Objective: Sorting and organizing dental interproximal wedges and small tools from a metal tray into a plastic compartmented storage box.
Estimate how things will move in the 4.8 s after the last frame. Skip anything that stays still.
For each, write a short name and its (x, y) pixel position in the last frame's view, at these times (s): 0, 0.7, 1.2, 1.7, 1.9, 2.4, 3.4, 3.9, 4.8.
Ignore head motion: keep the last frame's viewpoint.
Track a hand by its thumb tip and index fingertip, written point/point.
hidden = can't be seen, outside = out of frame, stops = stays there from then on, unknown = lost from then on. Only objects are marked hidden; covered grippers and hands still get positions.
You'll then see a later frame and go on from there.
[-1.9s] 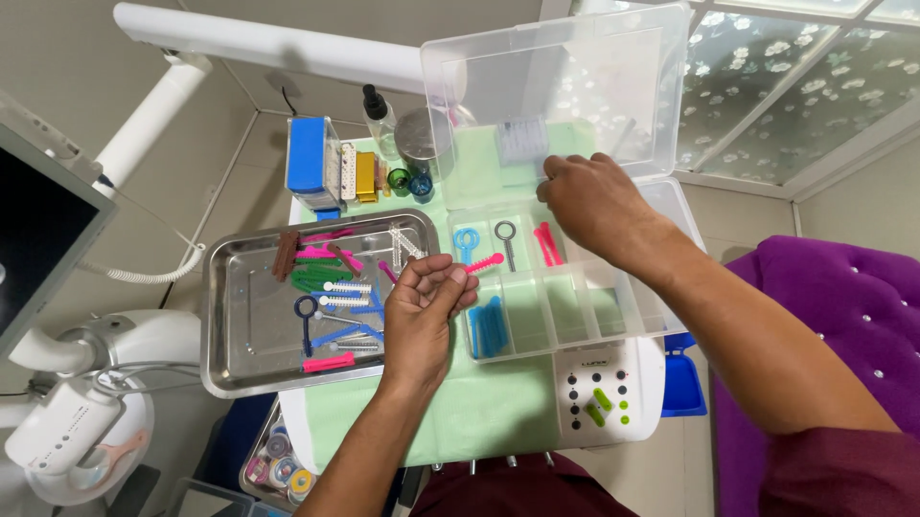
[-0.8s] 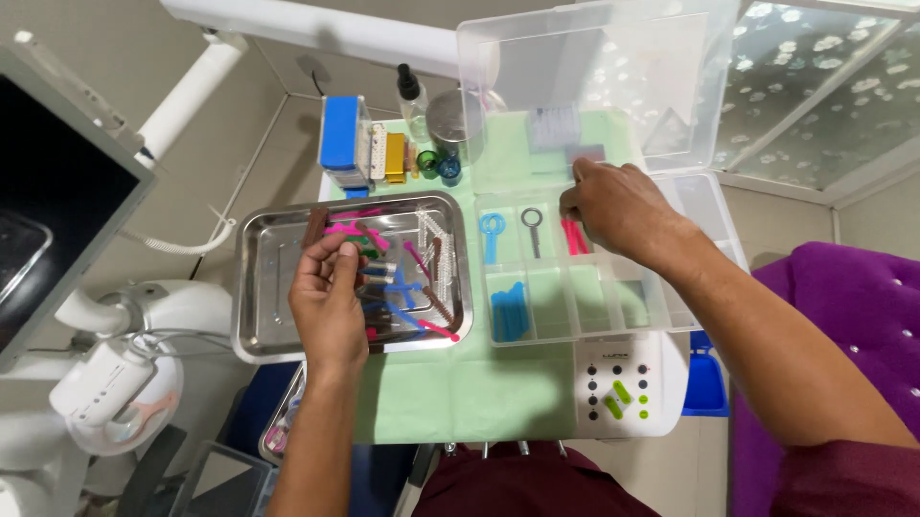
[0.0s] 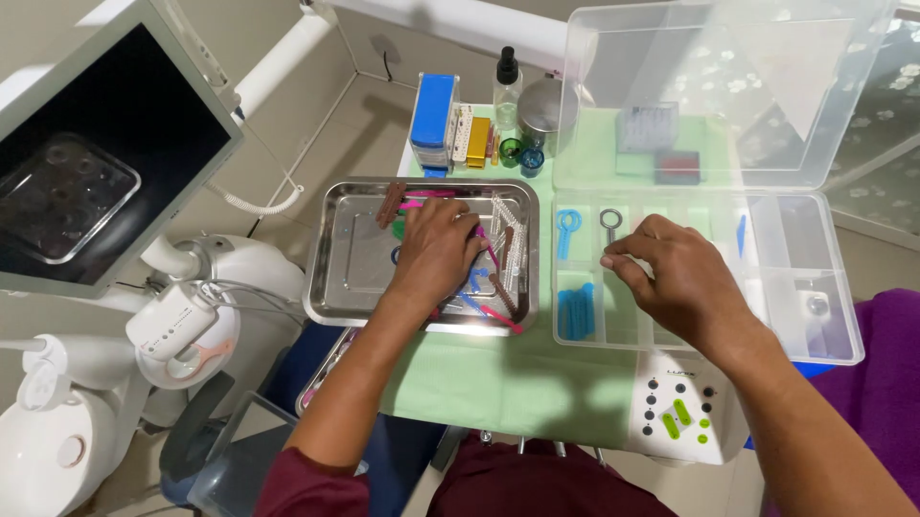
magenta ligature stick: (489, 250) (486, 231) (533, 225) (541, 237) (528, 246) (497, 272) (504, 276) (502, 273) (495, 268)
bunch of brown ligature sticks: (390, 204) (390, 204) (390, 204) (390, 204) (390, 204) (390, 204) (379, 202) (365, 230) (355, 231)
left hand: (480, 245)/(475, 224) (463, 229)/(458, 227) (475, 252)/(468, 231) (425, 273)/(432, 264) (410, 258)/(417, 239) (396, 244)/(399, 229) (385, 209)/(371, 188) (363, 224)/(359, 202) (370, 272)/(366, 259)
right hand: (612, 260)/(611, 258) (588, 265)/(592, 251) (545, 244)/(550, 239) (549, 253)/(557, 249) (542, 260)/(540, 252) (518, 278)/(511, 273) (520, 282)/(517, 279) (518, 281)/(512, 277) (516, 281)/(510, 278)

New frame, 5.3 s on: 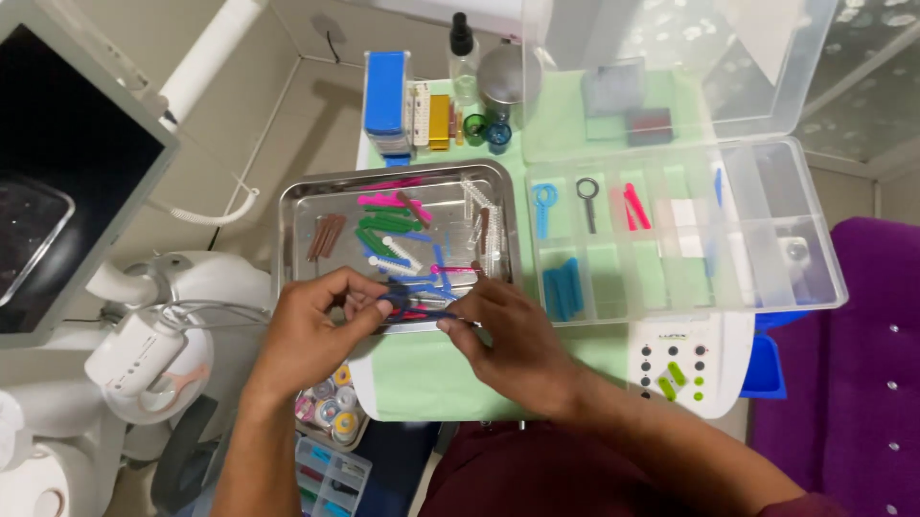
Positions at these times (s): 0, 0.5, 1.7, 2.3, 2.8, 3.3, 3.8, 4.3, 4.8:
dark blue ring-headed stick: (414, 303) (498, 262) (628, 266) (596, 280) (594, 288) stops
bunch of green ligature sticks: (382, 228) (382, 228) (382, 228) (382, 228) (382, 228) (382, 228) (382, 228) (382, 228) (495, 290)
white ligature stick: (404, 266) (404, 266) (404, 266) (404, 266) (404, 266) (364, 261) (357, 286) stops
left hand: (387, 306)/(383, 296) (475, 252)/(471, 239) (385, 244)/(375, 228) (321, 282)/(311, 268) (384, 276)/(387, 256) (350, 272)/(343, 268) (350, 256)/(356, 238) (365, 263)/(362, 254) (470, 302)/(470, 291)
right hand: (445, 325)/(455, 318) (518, 286)/(528, 284) (622, 261)/(627, 245) (616, 259)/(616, 249) (611, 253)/(621, 250) (610, 252)/(620, 253) (609, 255)/(620, 256) (610, 253)/(620, 253) (530, 298)/(528, 281)

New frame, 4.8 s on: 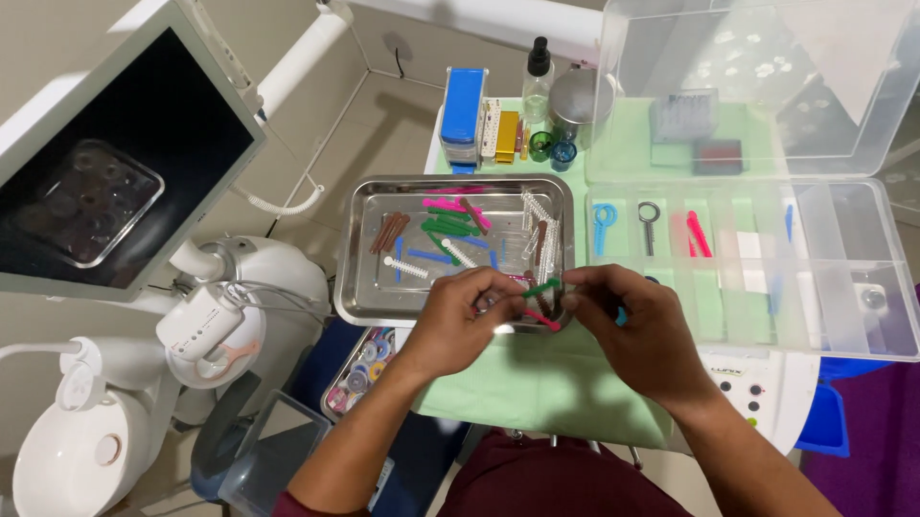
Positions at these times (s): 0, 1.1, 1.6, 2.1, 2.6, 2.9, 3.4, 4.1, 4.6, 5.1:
bunch of green ligature sticks: (540, 289) (602, 252) (524, 261) (449, 274) (442, 280) (458, 270) (502, 239) (513, 206) (539, 219) (529, 227)
left hand: (512, 299)/(513, 289) (427, 219)/(423, 214) (412, 232)/(414, 209) (416, 248)/(418, 212) (421, 258)/(416, 244) (436, 245)/(432, 207) (495, 209)/(485, 173) (479, 192)/(477, 176) (439, 207)/(438, 206) (487, 206)/(501, 195)
right hand: (574, 300)/(574, 284) (620, 239)/(630, 237) (527, 244)/(521, 235) (442, 272)/(435, 257) (439, 272)/(432, 252) (461, 256)/(447, 238) (510, 217)/(506, 200) (528, 195)/(532, 191) (552, 196)/(547, 190) (542, 210)/(533, 199)

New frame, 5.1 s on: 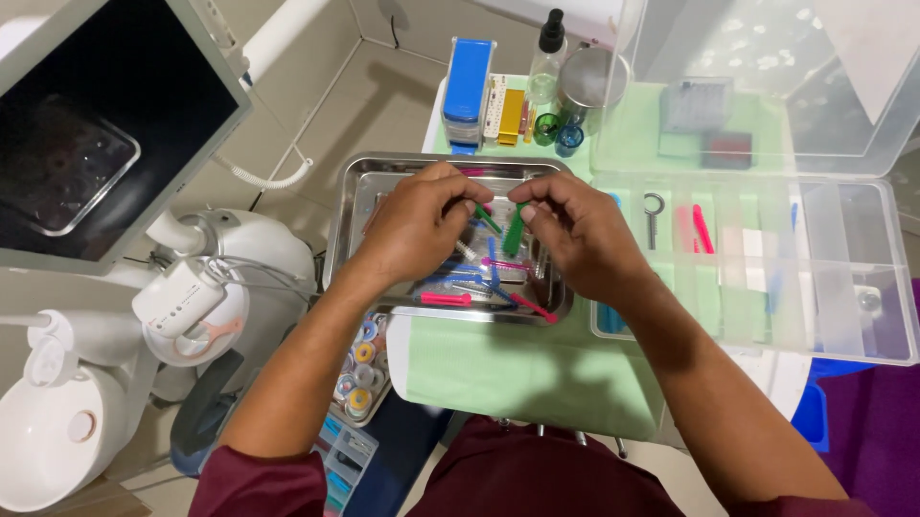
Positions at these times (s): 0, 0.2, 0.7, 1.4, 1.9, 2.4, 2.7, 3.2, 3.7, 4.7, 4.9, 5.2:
bunch of green ligature sticks: (513, 230) (516, 234) (539, 236) (633, 227) (674, 221) (809, 193) (756, 225) (745, 227) stops
green ligature stick: hidden hidden hidden (461, 191) (461, 191) (461, 191) (461, 191) (461, 191) (461, 191) (446, 186) (443, 185) (439, 183)
left hand: (469, 206)/(484, 195) (496, 210)/(509, 178) (546, 201)/(546, 174) (637, 218)/(646, 217) (664, 225)/(669, 242) (633, 199)/(643, 189) (585, 204)/(593, 194) (461, 207)/(465, 188) (432, 205)/(434, 195) (434, 214)/(432, 209) (433, 212)/(428, 207) (428, 199)/(424, 194)
right hand: (527, 213)/(518, 200) (528, 216)/(523, 204) (557, 215)/(551, 201) (671, 205)/(666, 196) (703, 225)/(702, 210) (848, 179)/(851, 168) (804, 199)/(784, 206) (783, 203)/(770, 200) (634, 237)/(633, 236) (485, 214)/(473, 207) (481, 219)/(476, 216) (472, 228)/(473, 220)

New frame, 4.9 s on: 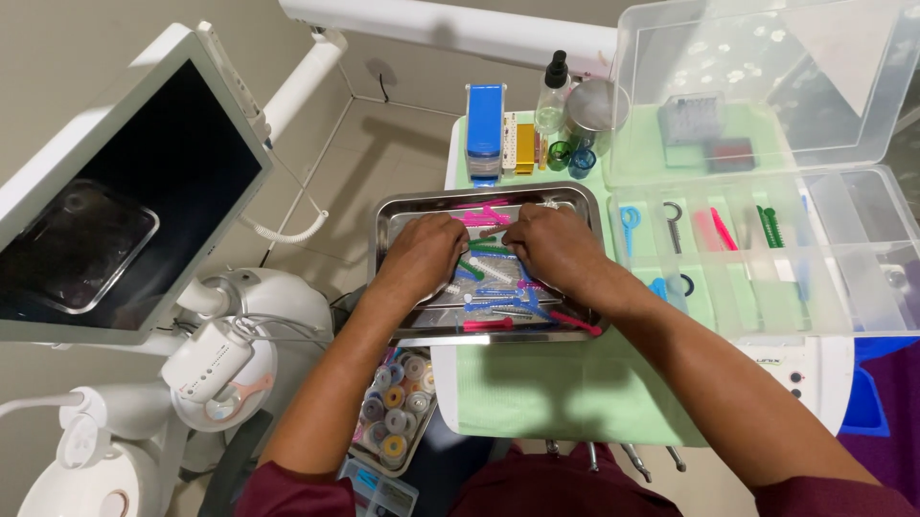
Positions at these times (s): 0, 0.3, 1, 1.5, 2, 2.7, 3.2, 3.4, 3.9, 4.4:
green ligature stick: (490, 250) (486, 249) (580, 232) (805, 213) (795, 217) (781, 223) (781, 223) (781, 223) hidden hidden
green ligature stick: (477, 218) (473, 217) (467, 215) (469, 238) (574, 221) (806, 205) (777, 221) (777, 221) hidden hidden
green ligature stick: (470, 269) (470, 269) (470, 269) (470, 269) (470, 269) (470, 269) (470, 269) (470, 269) (470, 269) (490, 250)
left hand: (466, 245)/(460, 241) (461, 233)/(456, 229) (462, 239)/(463, 232) (465, 260)/(465, 254) (563, 246)/(559, 239) (524, 244)/(525, 234) (432, 260)/(432, 252) (410, 258)/(409, 253) (445, 265)/(463, 246) (469, 259)/(470, 254)
right hand: (514, 246)/(508, 244) (506, 256)/(506, 248) (609, 212)/(595, 204) (826, 187)/(794, 182) (680, 197)/(669, 188) (810, 171)/(796, 170) (786, 188)/(778, 177) (794, 192)/(792, 181) (755, 231)/(749, 218) (754, 237)/(751, 227)

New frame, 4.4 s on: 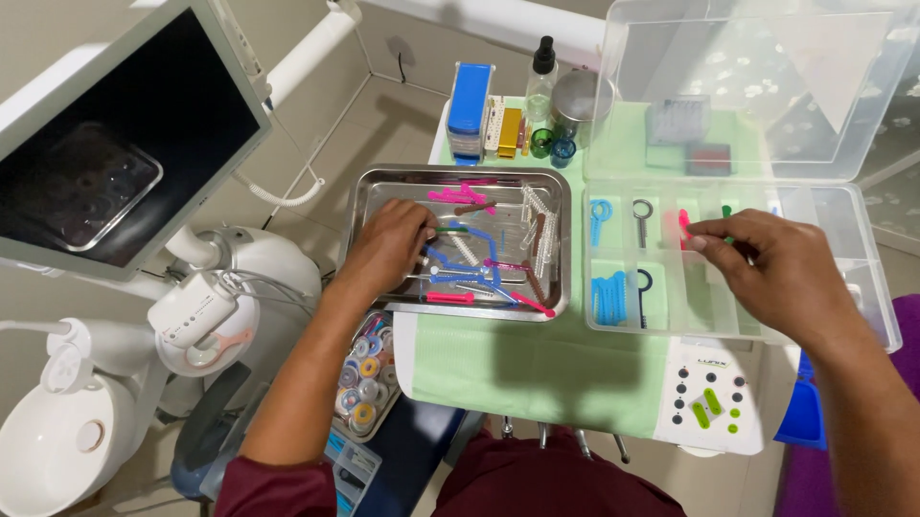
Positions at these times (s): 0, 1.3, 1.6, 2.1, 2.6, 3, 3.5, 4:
green ligature stick: (450, 228) (587, 239) (590, 243) (597, 248) (747, 227) hidden hidden hidden
left hand: (428, 235)/(429, 230) (562, 263)/(565, 257) (566, 266)/(570, 261) (569, 275)/(574, 268) (480, 250)/(484, 238) (420, 230)/(420, 220) (350, 260)/(345, 253) (359, 250)/(354, 237)
right hand: (696, 242)/(697, 232) (606, 219)/(597, 237) (607, 224)/(601, 243) (621, 226)/(616, 251) (770, 197)/(767, 196) (727, 218)/(734, 220) (669, 286)/(674, 275) (676, 285)/(680, 282)

